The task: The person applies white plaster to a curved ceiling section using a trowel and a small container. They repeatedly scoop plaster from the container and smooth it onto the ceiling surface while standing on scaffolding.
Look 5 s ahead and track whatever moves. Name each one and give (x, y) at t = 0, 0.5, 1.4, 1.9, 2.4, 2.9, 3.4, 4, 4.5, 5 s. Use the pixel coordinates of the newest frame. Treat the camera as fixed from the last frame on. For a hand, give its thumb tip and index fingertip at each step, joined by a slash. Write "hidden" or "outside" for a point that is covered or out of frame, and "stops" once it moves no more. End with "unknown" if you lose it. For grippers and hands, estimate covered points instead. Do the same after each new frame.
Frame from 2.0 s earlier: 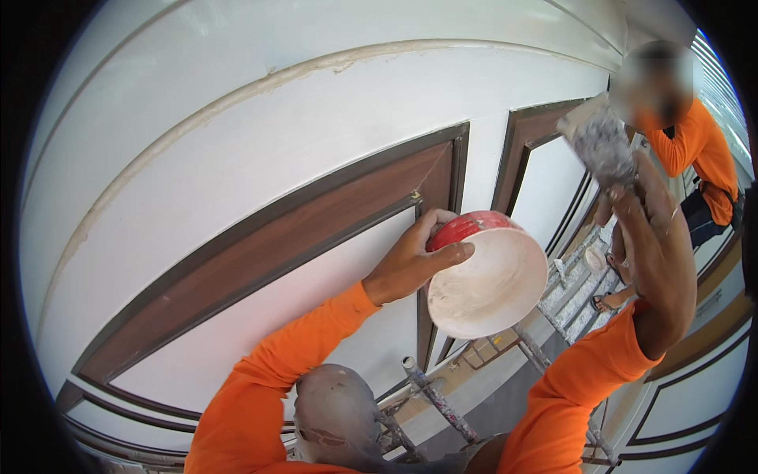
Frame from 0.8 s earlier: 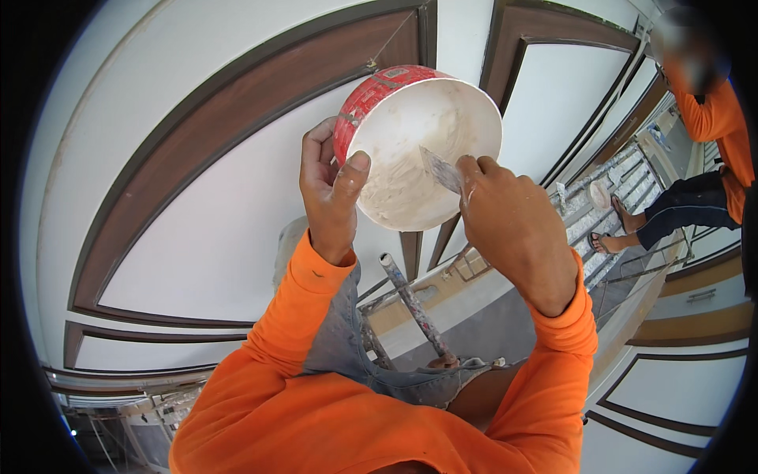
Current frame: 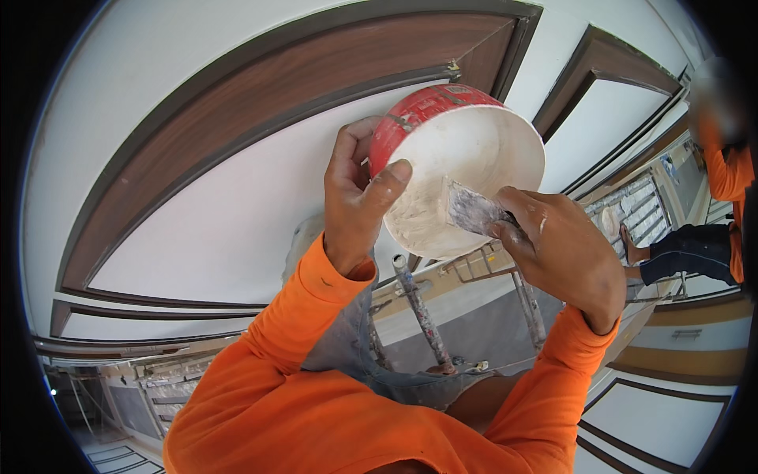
red and white plaster container: (457, 172) (445, 188) (472, 290) (469, 285) (481, 300) (480, 291) stops
metal putty knife: (489, 218) (567, 168) outside outside outside outside outside hidden outside outside
left hand: (405, 160)/(386, 123) (409, 176)/(392, 139) (463, 310)/(472, 240) (460, 309)/(467, 237) (477, 321)/(490, 248) (475, 309)/(487, 239) (471, 309)/(479, 238) stops
right hand: (503, 232)/(503, 214) (578, 196)/(567, 166) unknown

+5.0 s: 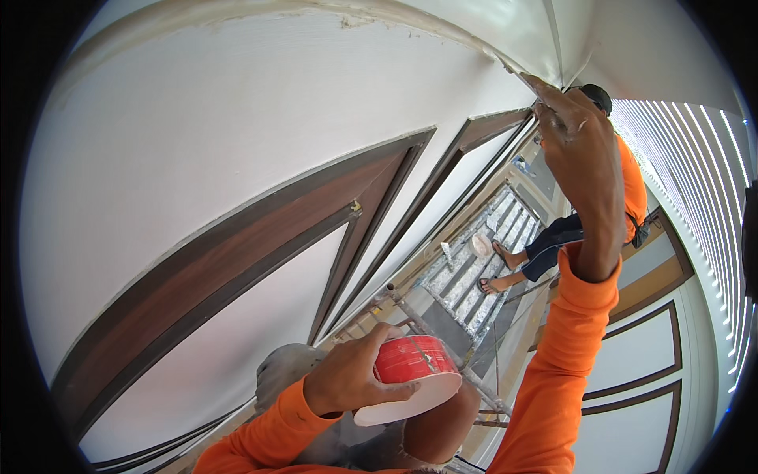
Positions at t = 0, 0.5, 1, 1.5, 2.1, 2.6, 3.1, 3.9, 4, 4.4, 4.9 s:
red and white plaster container: (413, 377) (411, 376) (414, 374) (414, 376) (396, 338) (410, 322) (403, 318) (401, 316) (401, 313) (396, 318) (395, 317)
metal putty knife: (532, 84) (516, 76) (515, 79) (527, 108) (503, 344) (421, 351) (408, 364) (547, 249) (569, 211) (534, 104) (521, 88)
left hand: (418, 391)/(396, 336) (416, 391)/(393, 334) (418, 391)/(396, 337) (419, 395)/(396, 337) (392, 349)/(363, 308) (389, 325)/(361, 285) (379, 316)/(354, 284) (357, 311)/(345, 288) (355, 308)/(343, 286) (352, 312)/(339, 285) (348, 312)/(336, 285)
right hand: (548, 110)/(535, 81) (520, 107)/(517, 75) (520, 111)/(520, 80) (514, 123)/(506, 112) (520, 361)/(507, 342) (447, 364)/(441, 350) (437, 377)/(431, 362) (543, 273)/(534, 250) (560, 228)/(558, 204) (540, 133)/(541, 105) (525, 115)/(527, 87)

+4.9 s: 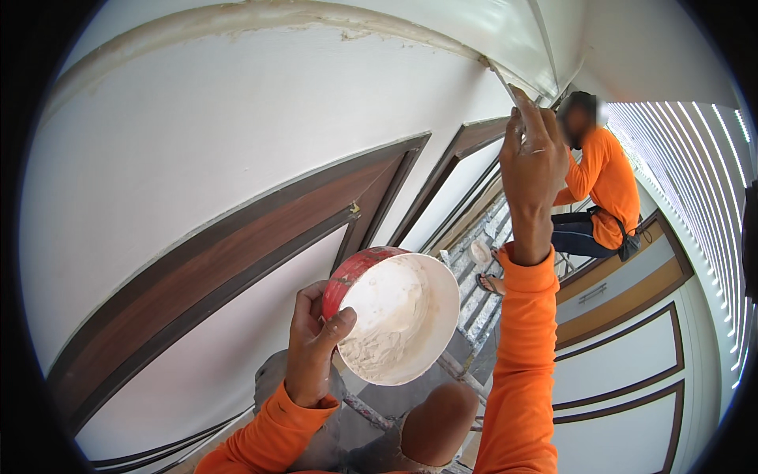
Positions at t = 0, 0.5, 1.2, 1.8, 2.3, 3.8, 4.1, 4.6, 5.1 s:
metal putty knife: (510, 91) (520, 97) (512, 79) (524, 84) (506, 82) (523, 87) (513, 84) (529, 89) (504, 87)
left hand: (346, 309)/(335, 284) (348, 311)/(335, 285) (354, 312)/(337, 284) (360, 312)/(342, 283) (359, 313)/(341, 285) (358, 314)/(340, 284) (358, 314)/(339, 284) (365, 313)/(344, 284) (356, 313)/(339, 285)
right hand: (515, 117)/(515, 90) (532, 128)/(528, 100) (529, 105)/(519, 83) (547, 100)/(533, 77) (526, 108)/(513, 84) (534, 104)/(528, 81) (522, 109)/(517, 85) (540, 107)/(529, 86) (510, 114)/(507, 86)

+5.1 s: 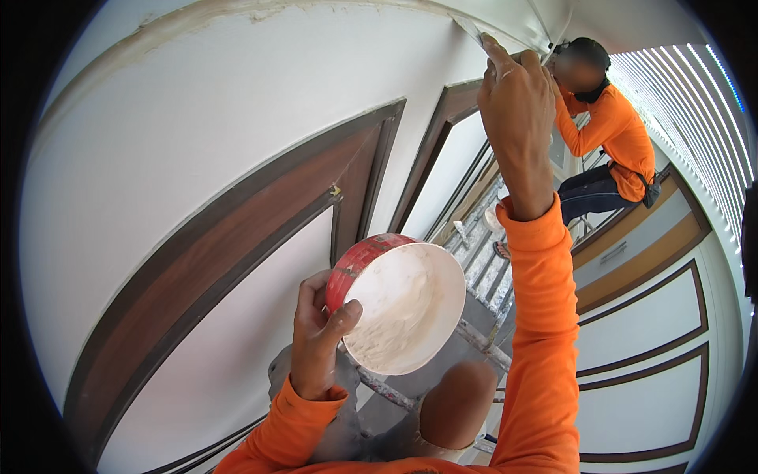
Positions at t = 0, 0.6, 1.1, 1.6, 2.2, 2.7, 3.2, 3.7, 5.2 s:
metal putty knife: (483, 41) (477, 46) (504, 35) (490, 27) (496, 31) (480, 30) (465, 37) (498, 39) (494, 29)
left hand: (352, 304)/(337, 275) (358, 301)/(342, 273) (365, 302)/(347, 274) (356, 303)/(340, 274) (357, 302)/(339, 274) (355, 305)/(336, 275) (362, 304)/(344, 274) (371, 301)/(351, 274) (354, 307)/(340, 276)
right hand: (495, 69)/(486, 40) (484, 73)/(479, 45) (534, 68)/(526, 57) (528, 51)/(511, 33) (526, 60)/(512, 39) (502, 63)/(496, 43) (463, 72)/(468, 32) (524, 73)/(513, 51) (517, 17)/(520, 18)

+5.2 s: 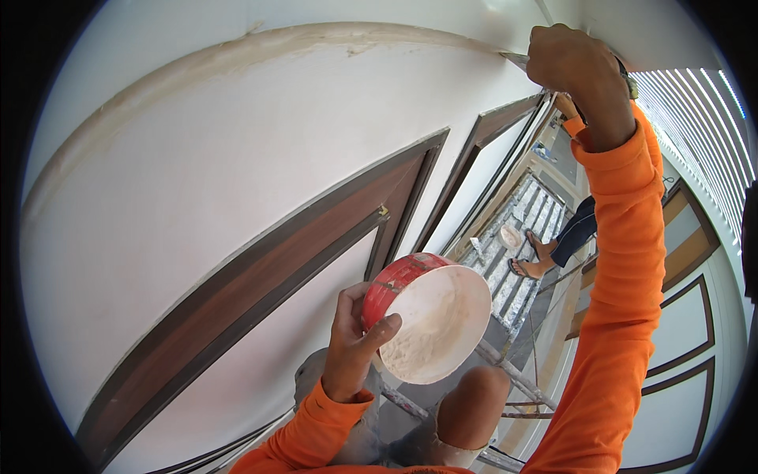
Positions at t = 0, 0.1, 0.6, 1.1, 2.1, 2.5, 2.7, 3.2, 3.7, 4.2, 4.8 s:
red and white plaster container: (428, 318) (424, 317) (418, 322) (414, 327) (416, 325) (413, 329) (410, 326) (416, 325) (413, 332) (410, 329) (408, 316)
metal putty knife: (522, 62) (517, 61) (510, 59) (496, 55) (510, 58) (511, 64) (535, 65) (515, 61) (505, 57) (560, 77) (544, 62)
left hand: (394, 317)/(376, 287) (392, 319)/(373, 288) (383, 323)/(367, 290) (378, 328)/(362, 293) (383, 325)/(366, 290) (384, 331)/(366, 294) (383, 328)/(362, 292) (384, 323)/(366, 291) (376, 330)/(362, 294) (375, 328)/(361, 294) (383, 311)/(358, 287)
right hand: (544, 52)/(546, 52) (546, 53)/(546, 50) (541, 54)/(543, 49) (544, 52)/(551, 49) (535, 56)/(534, 54) (526, 68)/(533, 67) (553, 63)/(554, 61) (539, 54)/(536, 53) (533, 47)/(536, 46) (603, 78)/(594, 68) (562, 76)/(563, 86)

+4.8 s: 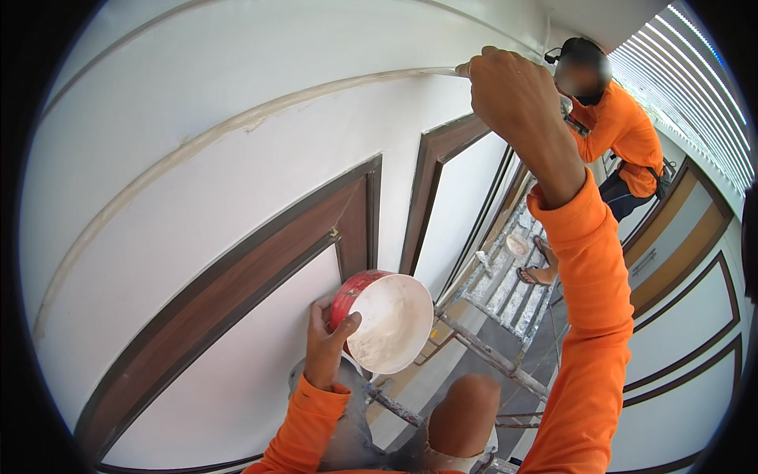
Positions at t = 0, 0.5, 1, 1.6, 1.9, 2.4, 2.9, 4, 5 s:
red and white plaster container: (383, 321) (387, 323) (384, 325) (384, 329) (369, 334) (351, 339) (380, 306) (433, 282) (439, 310)
metal putty knife: (464, 71) (452, 74) (454, 71) (426, 74) (422, 75) (433, 80) (462, 191) (519, 346) (428, 354)
left hand: (356, 315)/(341, 298) (361, 318)/(347, 299) (359, 322)/(342, 301) (362, 331)/(343, 305) (345, 338)/(326, 310) (322, 344)/(305, 313) (338, 308)/(328, 283) (399, 270)/(387, 260) (435, 325)/(409, 272)
right hand: (485, 79)/(488, 88) (478, 83)/(480, 92) (484, 83)/(469, 71) (464, 77)/(442, 64) (454, 78)/(435, 64) (479, 78)/(450, 66) (484, 212)/(476, 199) (524, 363)/(512, 342) (461, 342)/(461, 342)

